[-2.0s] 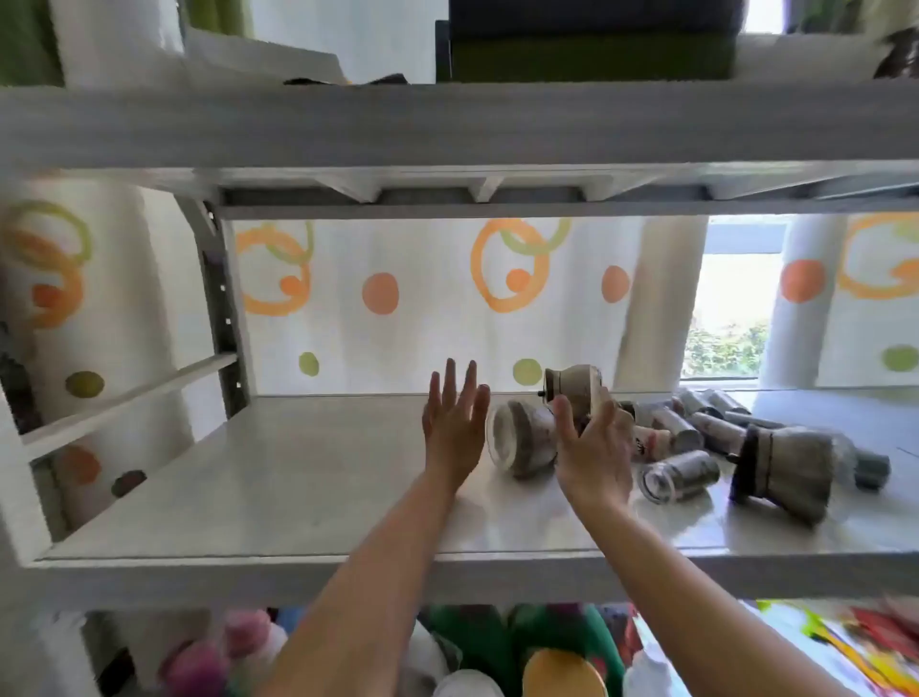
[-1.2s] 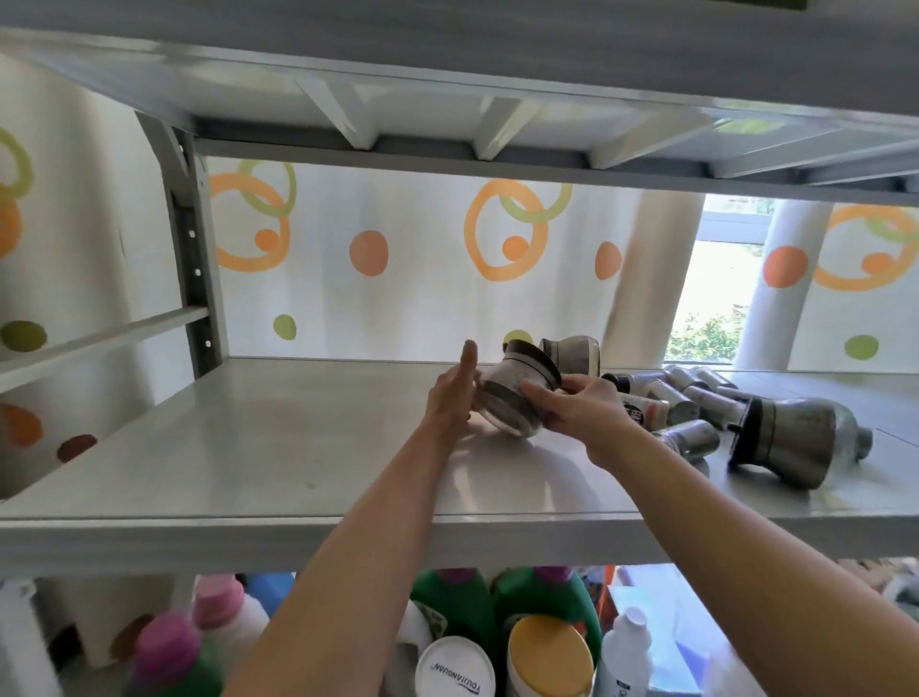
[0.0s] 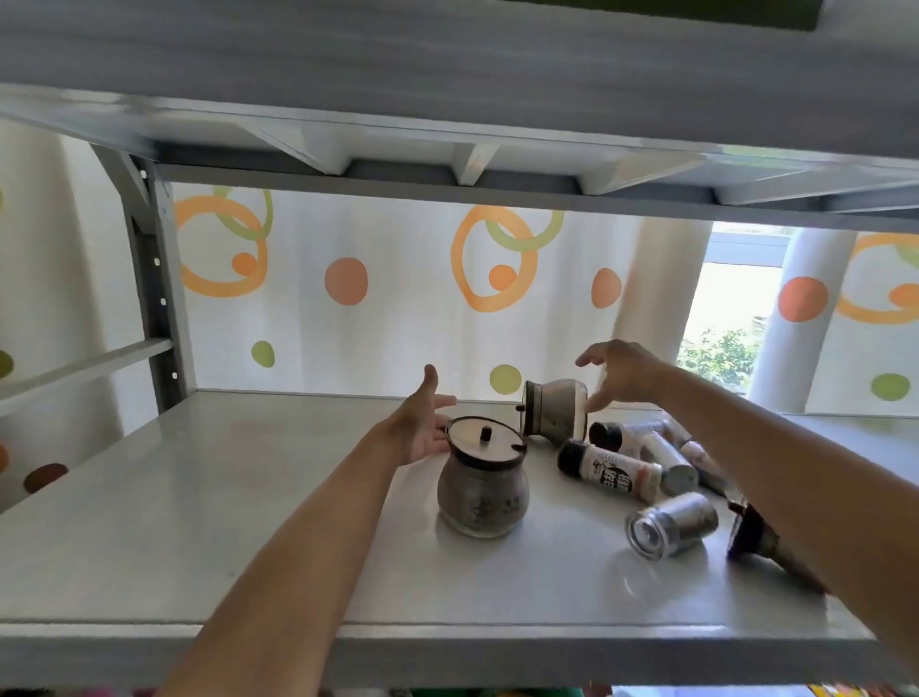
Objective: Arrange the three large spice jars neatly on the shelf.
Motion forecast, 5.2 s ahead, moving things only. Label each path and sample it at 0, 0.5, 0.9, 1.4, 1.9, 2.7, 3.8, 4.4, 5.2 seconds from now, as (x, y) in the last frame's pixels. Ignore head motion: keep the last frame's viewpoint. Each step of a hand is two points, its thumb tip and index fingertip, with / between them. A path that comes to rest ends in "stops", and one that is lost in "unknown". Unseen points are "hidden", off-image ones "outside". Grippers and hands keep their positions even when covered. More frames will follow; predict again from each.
large steel spice jar with black-rimmed lid: (554, 410) (543, 406) (492, 386) (488, 404) stops
large steel spice jar with black-rimmed lid: (761, 543) (761, 543) (761, 543) (761, 543) (761, 543) (828, 541) (837, 534) (833, 520) (833, 520)
small steel and glass spice shaker: (672, 525) (672, 525) (672, 525) (672, 525) (672, 525) (672, 525) (672, 525) (668, 527) (656, 497)
left hand: (434, 367)/(459, 405) (455, 361)/(486, 413) (430, 347)/(483, 387) (439, 361)/(484, 404) (381, 310)/(414, 336) (780, 417)/(748, 459) (774, 385)/(773, 391) (627, 441)/(653, 501) (623, 530)/(631, 504)
right hand: (582, 410)/(577, 362) (544, 424)/(539, 382) (495, 404)/(502, 374) (505, 440)/(504, 422) (578, 415)/(571, 385) (845, 543)/(810, 473) (836, 572)/(841, 474) (674, 497)/(690, 507) (631, 540)/(650, 517)

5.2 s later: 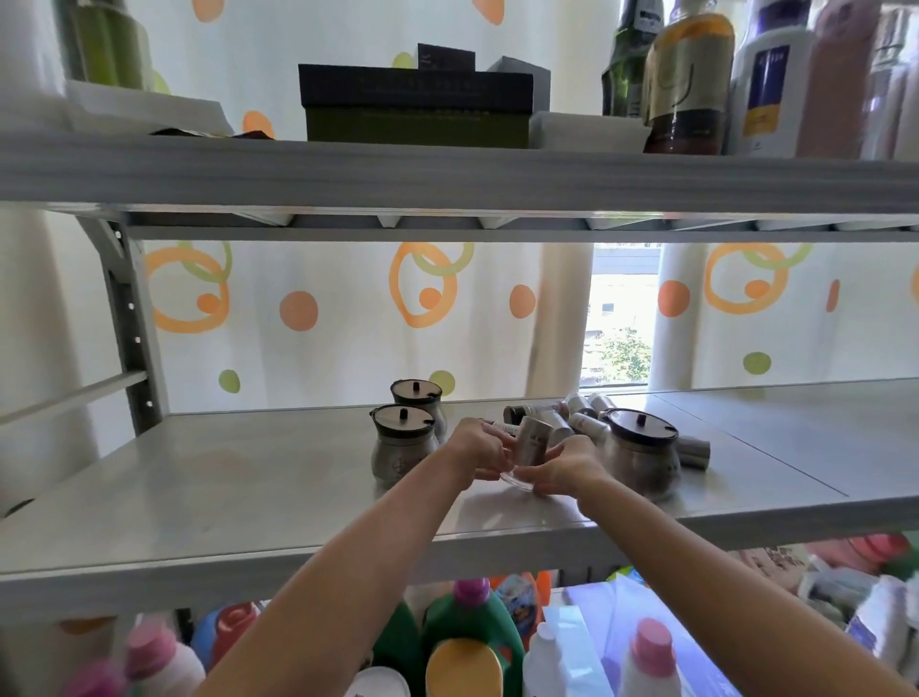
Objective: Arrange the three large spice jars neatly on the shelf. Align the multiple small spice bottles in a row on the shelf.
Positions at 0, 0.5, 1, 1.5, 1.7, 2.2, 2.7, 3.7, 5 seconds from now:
small steel and glass spice shaker: (530, 447) (515, 455) (510, 446) stops
black-capped spice bottle with white label: (494, 432) (494, 432) (494, 432) (500, 427) (505, 414) (504, 407) (510, 408) (519, 401) (519, 401)
small steel and glass spice shaker: (692, 453) (692, 453) (692, 453) (692, 453) (692, 453) (692, 453) (692, 453) (692, 453) (689, 424)
left hand: (504, 471)/(514, 455) (481, 463)/(501, 462) (474, 422)/(469, 407) (477, 414)/(483, 412) (474, 410)/(497, 413) (469, 396)/(497, 384) (483, 391)/(518, 384) (615, 305)/(611, 338) (689, 372)/(671, 423)
right hand: (511, 478)/(532, 465) (500, 490)/(517, 484) (537, 431)/(538, 416) (536, 449)/(533, 435) (532, 446)/(533, 430) (523, 442)/(522, 426) (515, 433)/(522, 438) (662, 386)/(671, 377) (684, 434)/(694, 418)

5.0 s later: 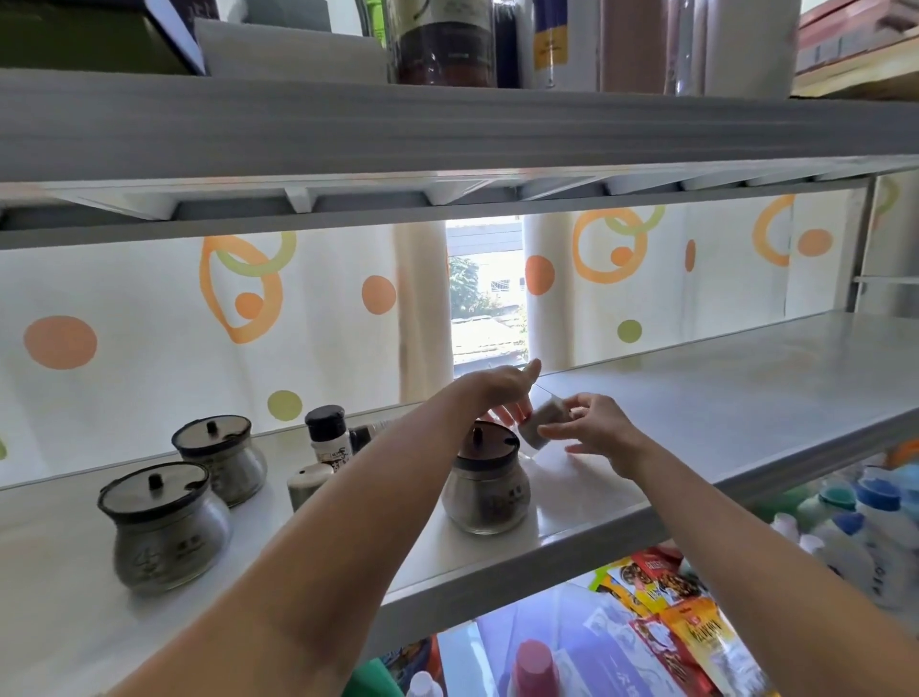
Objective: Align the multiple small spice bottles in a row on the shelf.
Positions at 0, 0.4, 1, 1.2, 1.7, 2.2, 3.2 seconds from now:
left hand: (535, 363)/(527, 422) (528, 367)/(517, 425) (460, 345)/(449, 369) (460, 350)/(450, 374) (470, 360)/(457, 376) (471, 355)/(457, 373) (449, 366)/(444, 371)
right hand: (537, 435)/(550, 412) (525, 436)/(540, 423) (504, 361)/(517, 361) (486, 382)/(495, 382) (454, 410)/(486, 410) (456, 410)/(479, 417) (454, 394)/(471, 368)

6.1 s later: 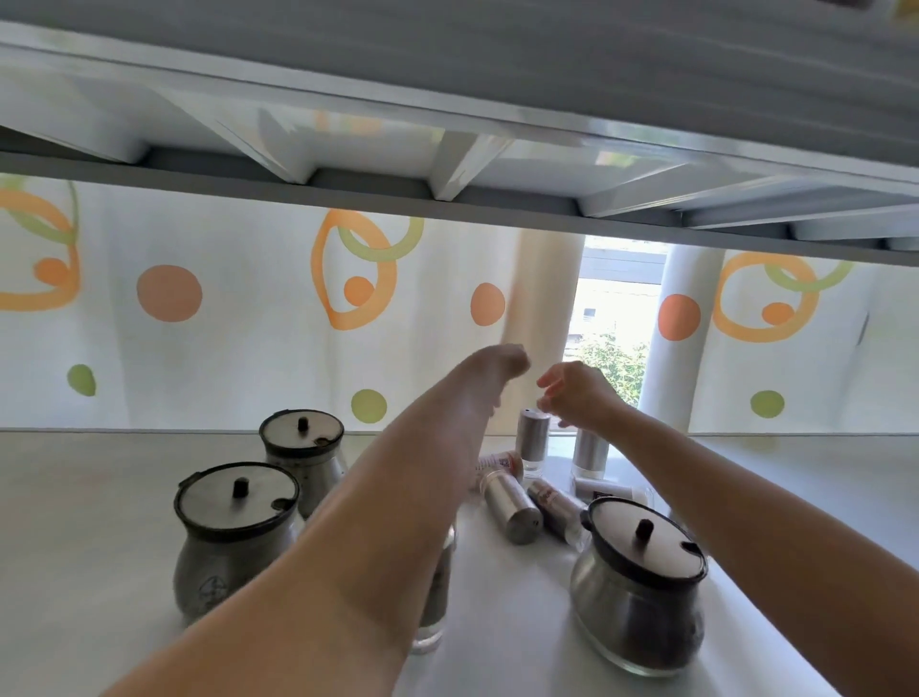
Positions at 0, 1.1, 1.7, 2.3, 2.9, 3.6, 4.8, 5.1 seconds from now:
black-capped spice bottle with white label: (497, 466) hidden (428, 411) (444, 411) stops
small steel and glass spice shaker: (559, 513) (559, 513) (559, 513) (559, 513) (559, 513) (557, 512) (550, 496) (542, 501)
left hand: (523, 356)/(509, 376) (440, 394)/(441, 448) (438, 349)/(449, 396) (478, 333)/(457, 367) (586, 388)/(555, 445) (595, 409)/(557, 454) (572, 376)/(566, 427) (539, 348)/(533, 399)
right hand: (542, 404)/(540, 388) (468, 479)/(457, 447) (447, 432)/(462, 437) (505, 432)/(504, 416) (562, 498)/(589, 491) (544, 502)/(589, 504) (558, 528)/(554, 484) (587, 489)/(568, 453)

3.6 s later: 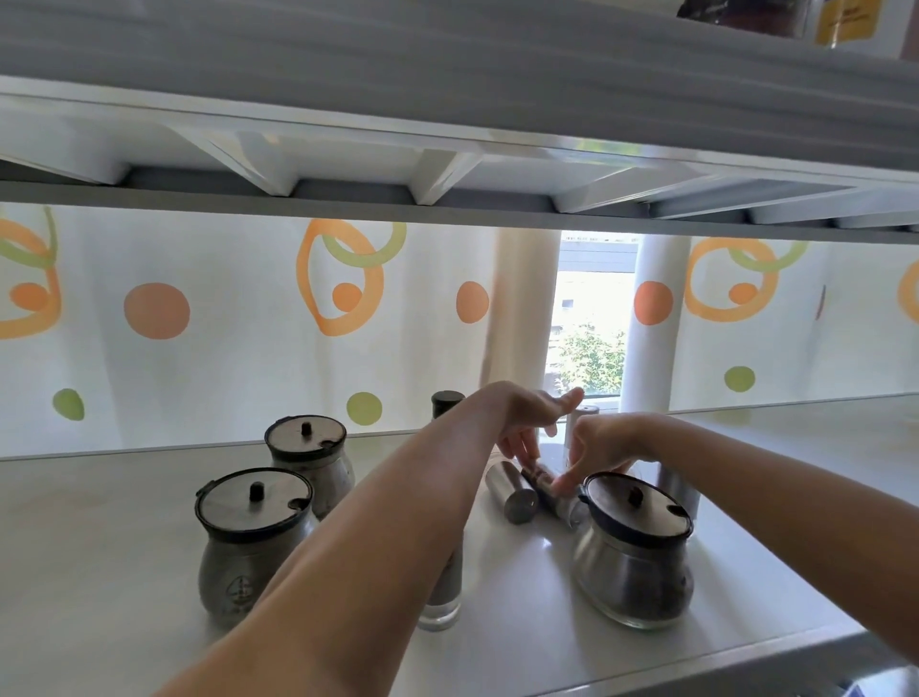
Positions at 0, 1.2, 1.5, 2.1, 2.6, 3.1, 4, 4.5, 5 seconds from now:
small steel and glass spice shaker: (510, 489) (510, 489) (510, 489) (507, 489) (509, 486) (499, 492) (505, 467) stops
small steel and glass spice shaker: (554, 492) (550, 473) stops
left hand: (582, 393)/(550, 438) (560, 364)/(557, 413) (527, 339)/(525, 389) (512, 393)/(495, 437) (517, 403)/(494, 448) (519, 407)/(495, 454) (491, 428)/(486, 461) (511, 410)/(497, 452) (532, 328)/(513, 365)
right hand: (541, 484)/(583, 482) (556, 506)/(549, 466) (581, 467)/(560, 436) (501, 486)/(517, 464) (489, 501)/(506, 448) (473, 517)/(504, 483) (492, 448)/(512, 428) (490, 433)/(509, 421) (555, 371)/(565, 366)

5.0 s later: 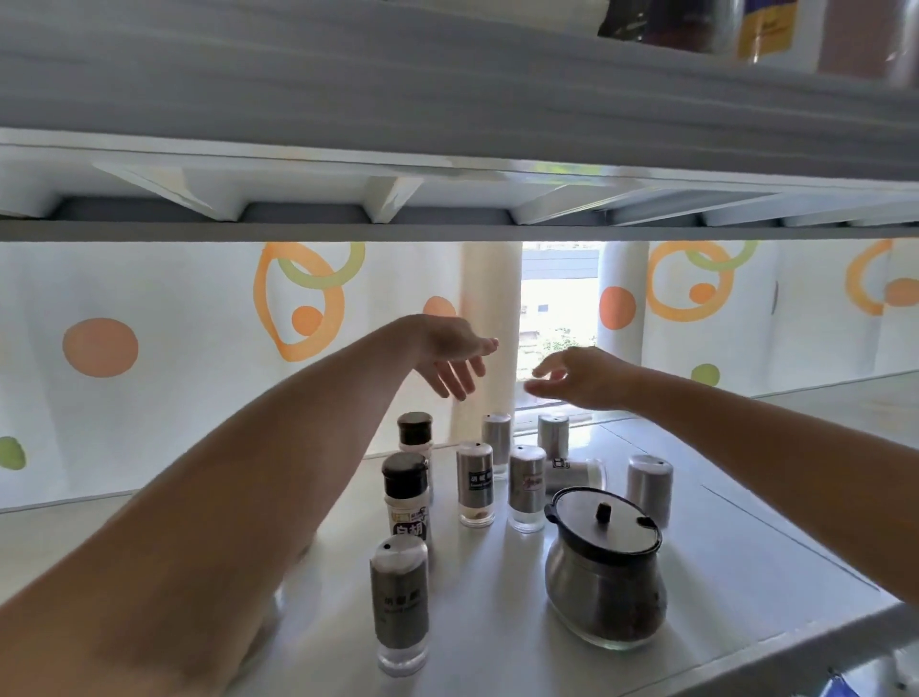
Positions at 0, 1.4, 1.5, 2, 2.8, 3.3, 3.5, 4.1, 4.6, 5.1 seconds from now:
large steel spice jar with black-rimmed lid: (263, 625) (263, 625) (263, 625) (263, 625) (263, 625) (263, 625) (263, 625) (263, 625) (263, 625) outside
small steel and glass spice shaker: (574, 476) (581, 475) (583, 473) (606, 456) (610, 462) stops
left hand: (495, 343)/(479, 381) (573, 402)/(540, 460) (572, 396)/(543, 453) (614, 368)/(592, 419) (468, 315)/(437, 300) (236, 392)/(227, 368) (249, 433)/(237, 399) (476, 505)/(436, 453) (283, 484)/(289, 453) (224, 527)/(211, 527)
right hand: (520, 386)/(531, 379) (599, 483)/(602, 469) (600, 484)/(607, 469) (627, 477)/(629, 472) (607, 381)/(610, 368) (341, 407)/(365, 371) (358, 440)/(383, 396) (582, 522)/(593, 447) (331, 547)/(342, 465) (189, 588)/(199, 535)

